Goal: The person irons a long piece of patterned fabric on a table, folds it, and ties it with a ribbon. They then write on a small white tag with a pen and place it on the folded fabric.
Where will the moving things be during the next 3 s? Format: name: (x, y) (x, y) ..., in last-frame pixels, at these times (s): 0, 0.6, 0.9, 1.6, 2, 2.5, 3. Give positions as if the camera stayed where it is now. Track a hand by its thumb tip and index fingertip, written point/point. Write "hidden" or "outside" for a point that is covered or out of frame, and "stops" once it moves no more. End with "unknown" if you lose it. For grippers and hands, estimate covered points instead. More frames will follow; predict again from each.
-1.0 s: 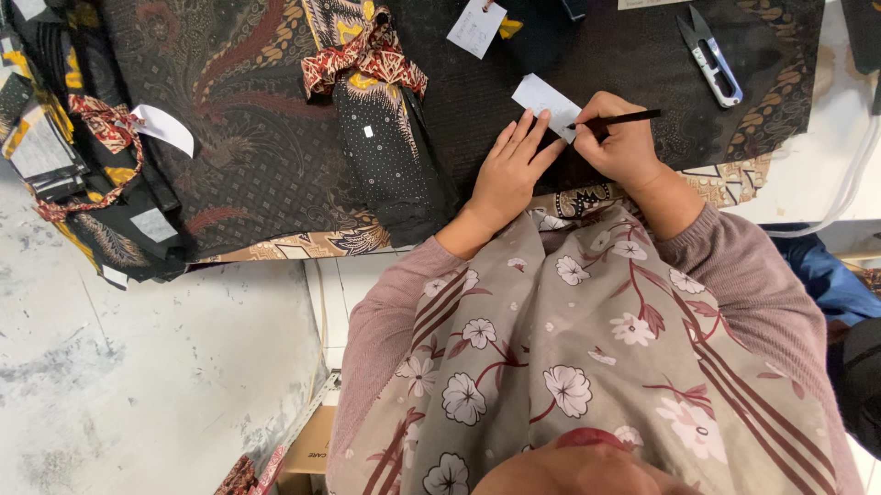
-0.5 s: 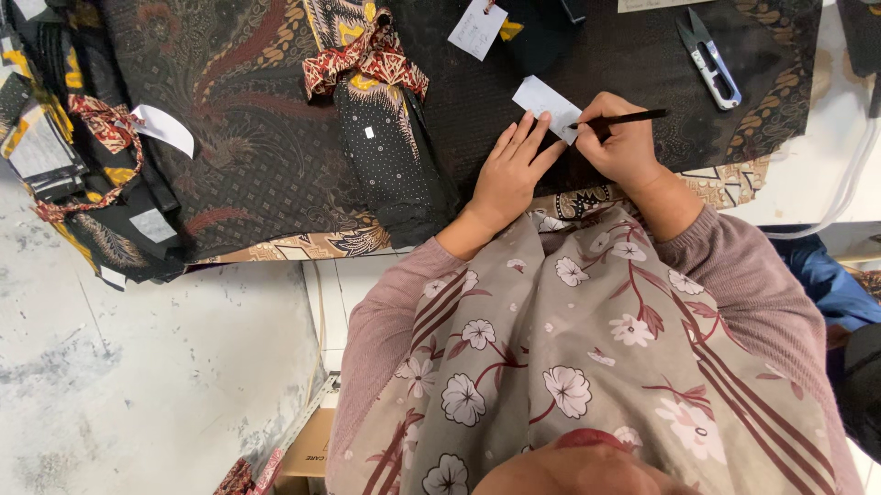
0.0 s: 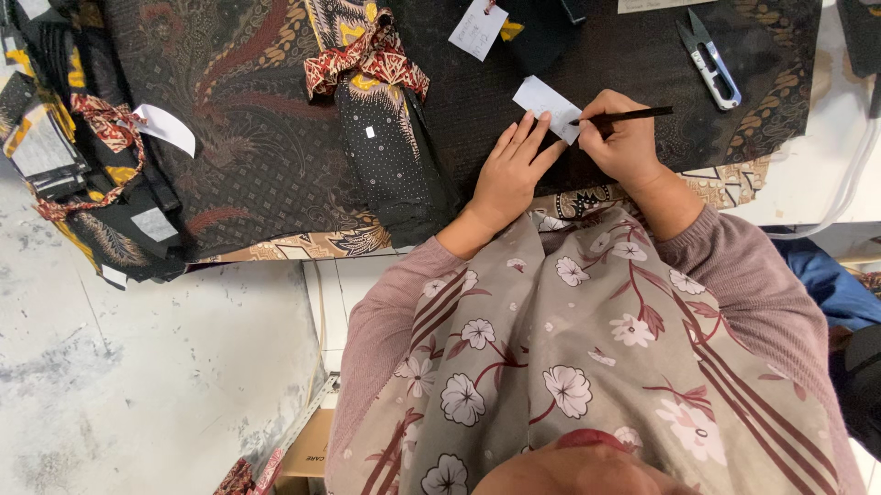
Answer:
black pen: (622, 117) (625, 111) (625, 108) (629, 102) (631, 101) (669, 91) (655, 194)
left hand: (537, 159)/(562, 137) (537, 158)/(561, 138) (539, 158)/(560, 138) (538, 157)/(559, 138) (538, 157)/(560, 138) (543, 152)/(555, 126) (568, 202)/(575, 182)
right hand: (583, 119)/(586, 119) (588, 114)/(587, 115) (586, 113)/(588, 116) (591, 107)/(592, 110) (591, 102)/(592, 104) (621, 100)/(633, 88) (605, 191)/(607, 186)

